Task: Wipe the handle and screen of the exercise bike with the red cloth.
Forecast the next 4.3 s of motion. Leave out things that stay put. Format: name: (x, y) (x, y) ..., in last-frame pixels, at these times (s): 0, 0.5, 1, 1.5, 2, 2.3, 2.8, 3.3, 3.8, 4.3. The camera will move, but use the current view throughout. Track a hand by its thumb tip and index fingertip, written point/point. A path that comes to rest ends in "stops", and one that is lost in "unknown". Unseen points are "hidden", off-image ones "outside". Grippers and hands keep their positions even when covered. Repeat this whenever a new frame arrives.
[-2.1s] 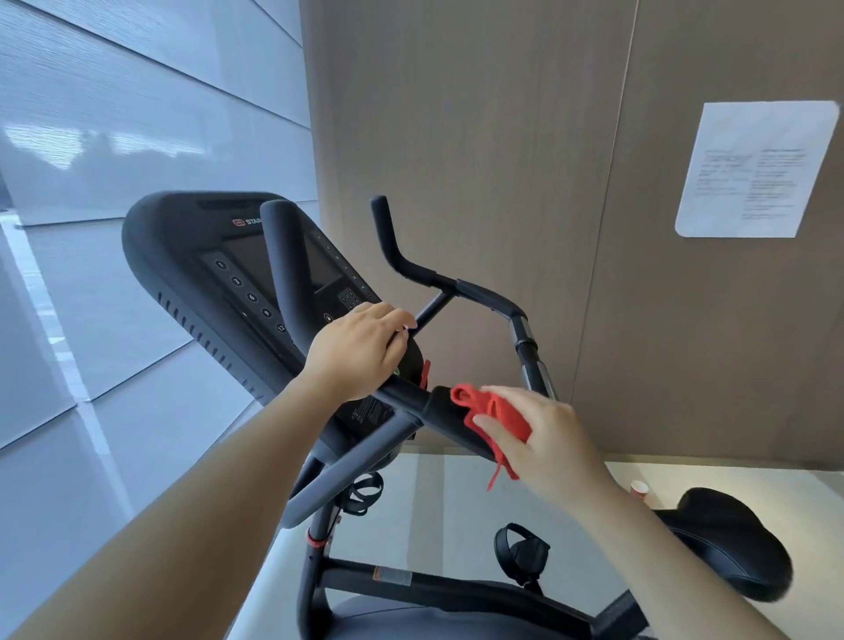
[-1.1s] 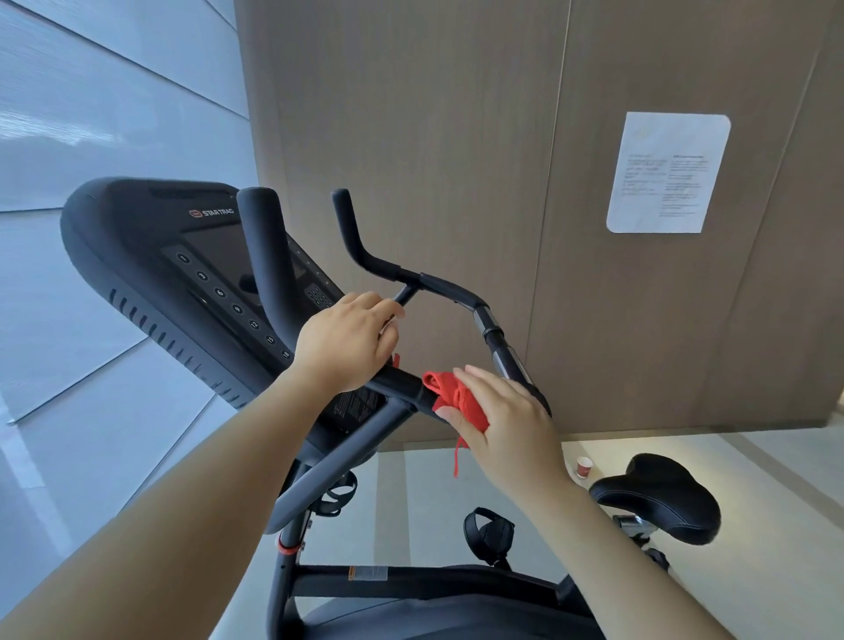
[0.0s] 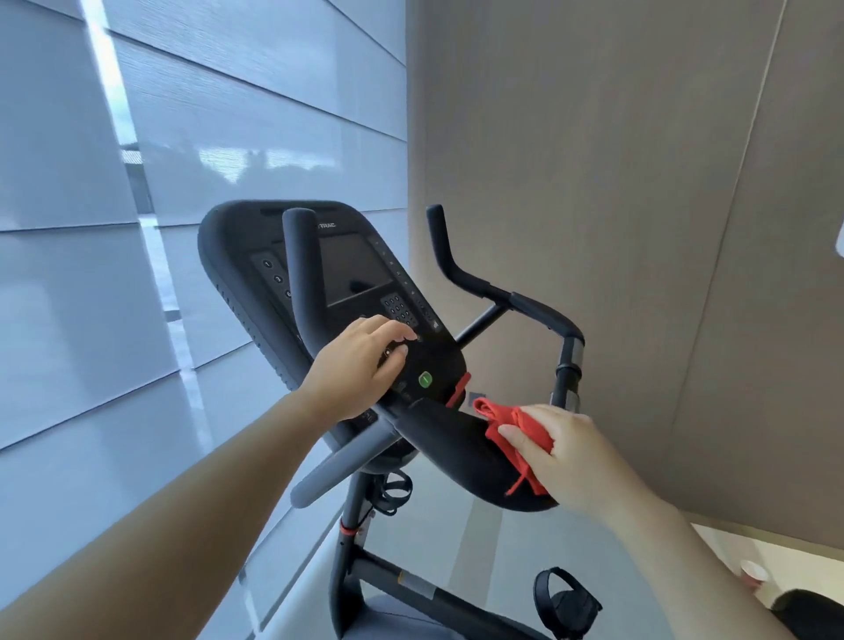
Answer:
red cloth: (517, 439) (484, 427) (495, 430) (547, 434) (526, 478) (461, 474) (500, 470) (494, 403) (569, 447) (560, 438)
left hand: (403, 343)/(412, 338) (426, 337)/(428, 342) (427, 350)/(432, 347) (432, 351)/(436, 345) (438, 353)/(452, 349) (438, 352)/(454, 349) (438, 350)/(454, 342) (435, 345)/(449, 334) (433, 352)/(439, 347) (476, 373)/(472, 374)
right hand: (501, 422)/(501, 428) (475, 416)/(470, 415) (488, 420)/(479, 410) (538, 420)/(531, 423) (517, 470)/(513, 431) (443, 489)/(470, 432) (493, 461)/(501, 426) (485, 389)/(484, 403) (567, 446)/(539, 417) (561, 425)/(549, 434)

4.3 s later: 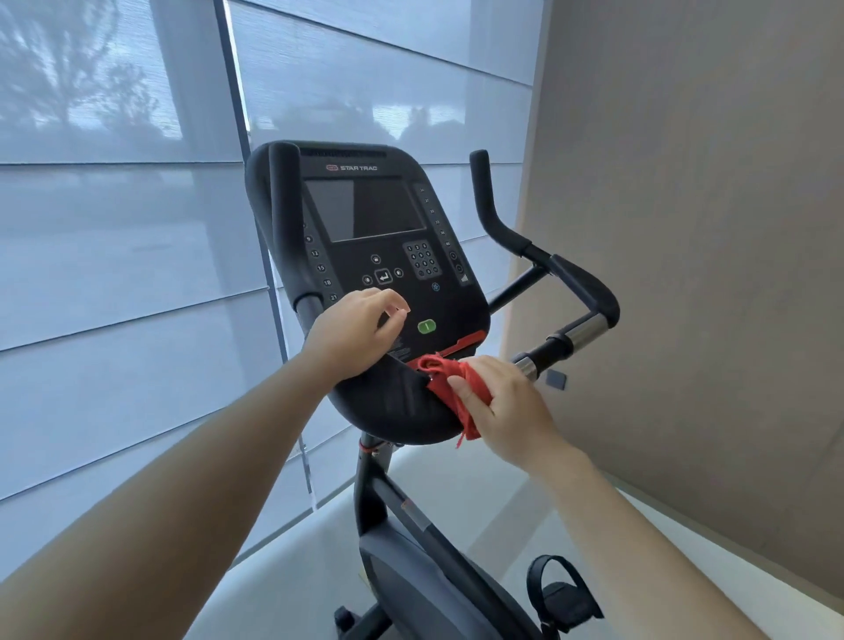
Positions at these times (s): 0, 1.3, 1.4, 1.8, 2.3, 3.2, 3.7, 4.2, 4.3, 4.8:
red cloth: (456, 388) (448, 400) (444, 403) (439, 402) (341, 410) (338, 400) (339, 407) (380, 416) (392, 410) (429, 406)
left hand: (400, 310)/(406, 313) (399, 307)/(406, 311) (401, 309)/(407, 312) (406, 306)/(415, 299) (375, 280)/(395, 285) (374, 283)/(395, 285) (377, 285)/(396, 288) (382, 283)/(398, 289) (383, 283)/(399, 289) (406, 295)/(414, 304)
right hand: (451, 373)/(456, 385) (448, 391)/(449, 369) (444, 398)/(449, 372) (438, 392)/(454, 366) (333, 402)/(374, 381) (323, 388)/(373, 375) (326, 402)/(375, 375) (378, 402)/(416, 377) (405, 394)/(421, 375) (424, 357)/(428, 357)

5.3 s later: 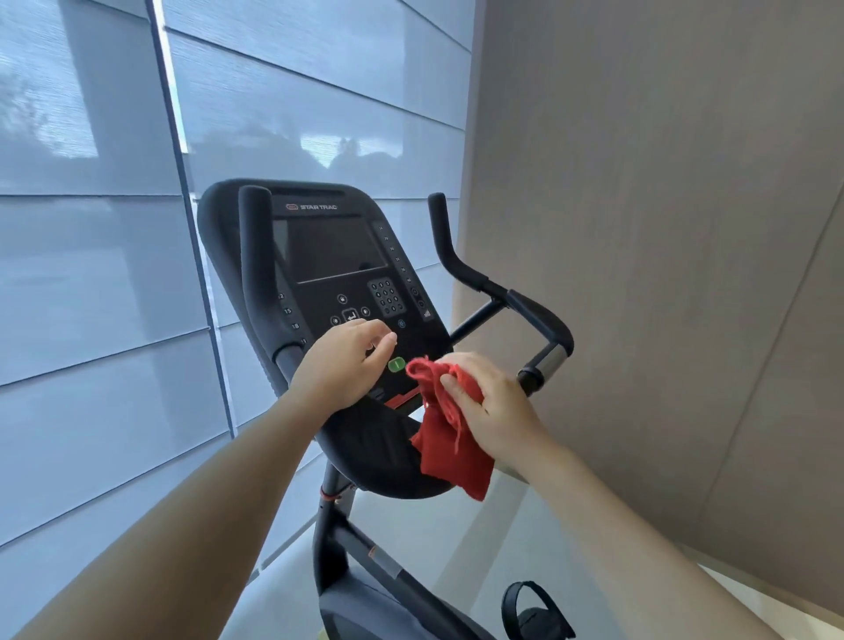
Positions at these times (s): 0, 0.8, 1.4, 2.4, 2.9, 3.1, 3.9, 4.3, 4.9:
red cloth: (451, 422) (466, 432) (478, 421) (536, 368) (530, 378) (536, 368) (536, 376) (546, 364) (539, 370)
left hand: (390, 334)/(393, 348) (398, 342)/(395, 349) (412, 345)/(405, 350) (496, 375)/(483, 382) (479, 367)/(468, 383) (481, 366)/(468, 380) (484, 357)/(469, 363) (483, 356)/(469, 364) (470, 362)/(459, 366)
right hand: (441, 373)/(434, 366) (456, 409)/(455, 413) (468, 401)/(462, 402) (534, 350)/(531, 361) (534, 356)/(525, 369) (541, 348)/(530, 359) (536, 361)/(524, 364) (543, 347)/(542, 356) (543, 350)/(528, 360)

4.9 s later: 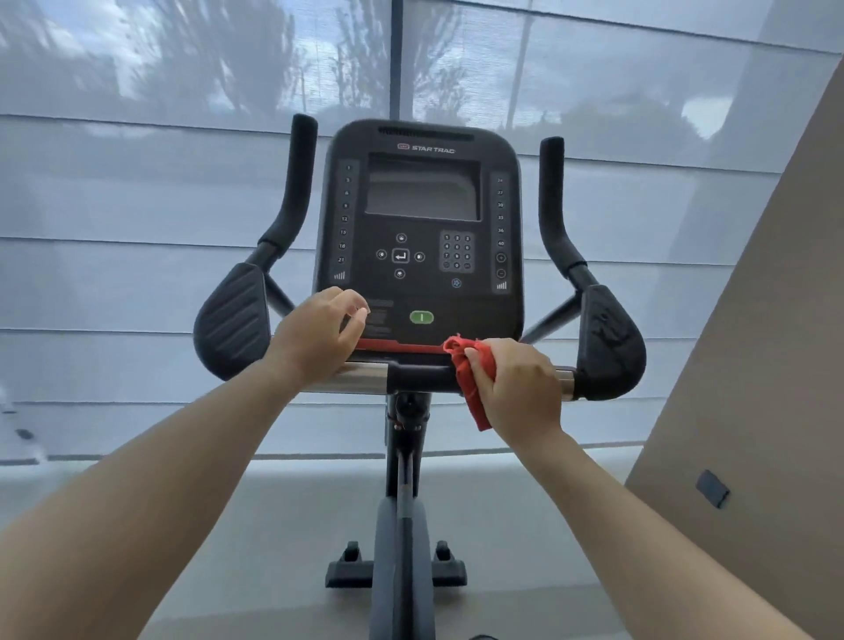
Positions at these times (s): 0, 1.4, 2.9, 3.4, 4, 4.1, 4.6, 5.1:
red cloth: (472, 372) (474, 370) (596, 336) (584, 328) (591, 338) (590, 328) (627, 314) (644, 324)
left hand: (359, 308)/(365, 313) (348, 321)/(356, 314) (502, 326)/(503, 334) (509, 318)/(495, 323) (502, 310)/(495, 321) (501, 311)/(495, 321) (505, 312)/(500, 322) (509, 312)/(504, 325)
right hand: (473, 345)/(484, 359) (474, 342)/(490, 357) (587, 324)/(583, 324) (578, 326)/(574, 325) (593, 339)/(574, 344) (596, 324)/(574, 329) (631, 288)/(605, 292) (638, 317)/(618, 306)

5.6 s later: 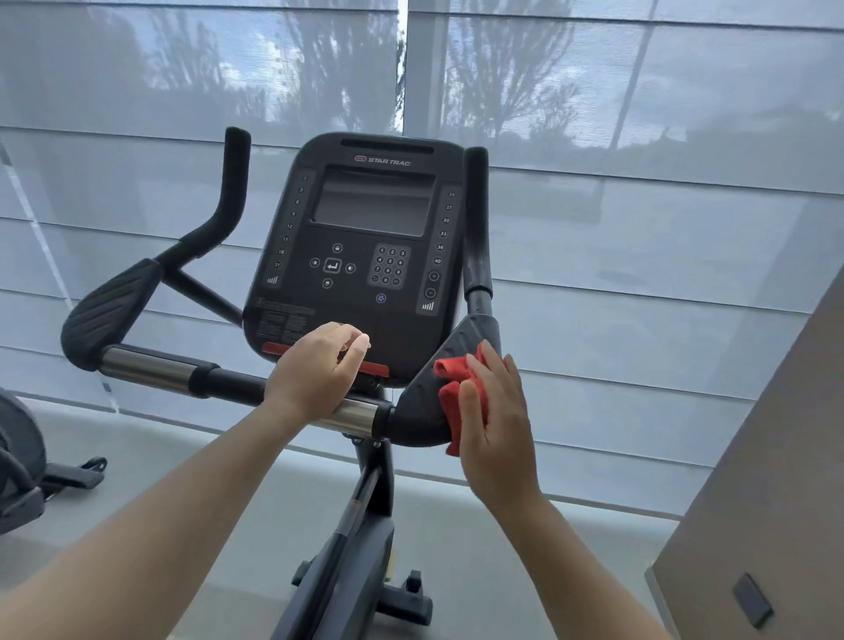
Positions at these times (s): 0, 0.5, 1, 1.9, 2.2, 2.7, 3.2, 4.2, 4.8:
red cloth: (463, 393) (462, 392) (479, 346) (434, 389) (429, 391) (420, 346) (396, 405) (412, 408) (417, 404)
left hand: (361, 338)/(369, 347) (358, 338)/(365, 348) (352, 334)/(361, 345) (333, 338)/(334, 349) (312, 343)/(319, 369) (322, 345)/(320, 371) (321, 344)/(319, 369) (320, 345)/(328, 368) (318, 346)/(335, 360)
right hand: (464, 380)/(463, 351) (455, 382)/(461, 361) (479, 329)/(471, 326) (430, 382)/(437, 352) (396, 393)/(411, 378) (407, 333)/(418, 319) (371, 430)/(383, 388) (391, 399)/(422, 375) (402, 391)/(424, 373)

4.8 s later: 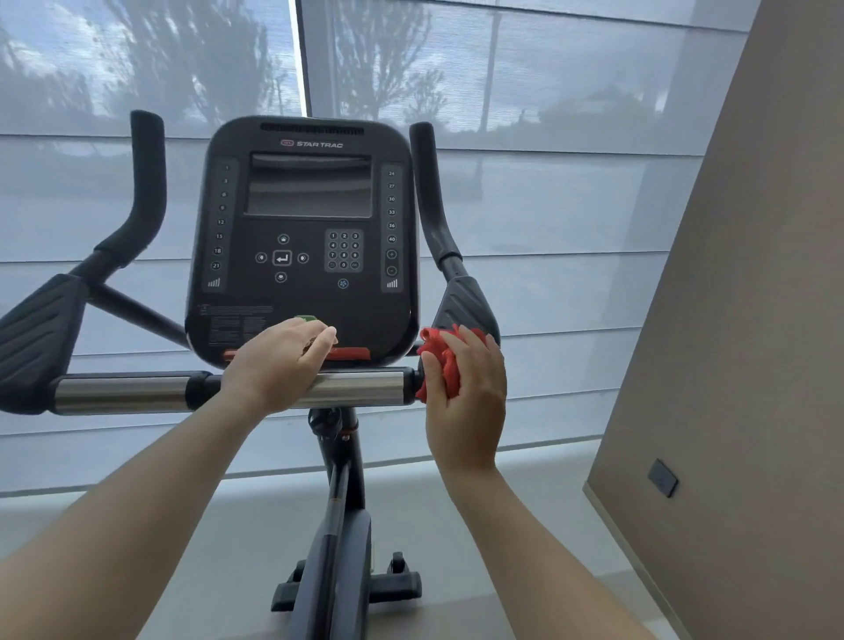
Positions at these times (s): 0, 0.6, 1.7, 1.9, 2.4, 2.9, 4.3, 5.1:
red cloth: (443, 360) (428, 355) (417, 367) (423, 362) (434, 324) (433, 325) (437, 329) (460, 282)
left hand: (327, 328)/(335, 344) (322, 326)/(333, 334) (326, 329)/(335, 335) (324, 328)/(333, 335) (324, 328)/(335, 335) (327, 327)/(337, 336) (381, 301)/(383, 310) (394, 278)/(394, 288)
right hand: (430, 351)/(440, 333) (424, 337)/(436, 323) (401, 363)/(433, 335) (423, 347)/(438, 326) (421, 315)/(423, 299) (420, 325)/(428, 304) (425, 331)/(422, 305) (448, 283)/(447, 259)

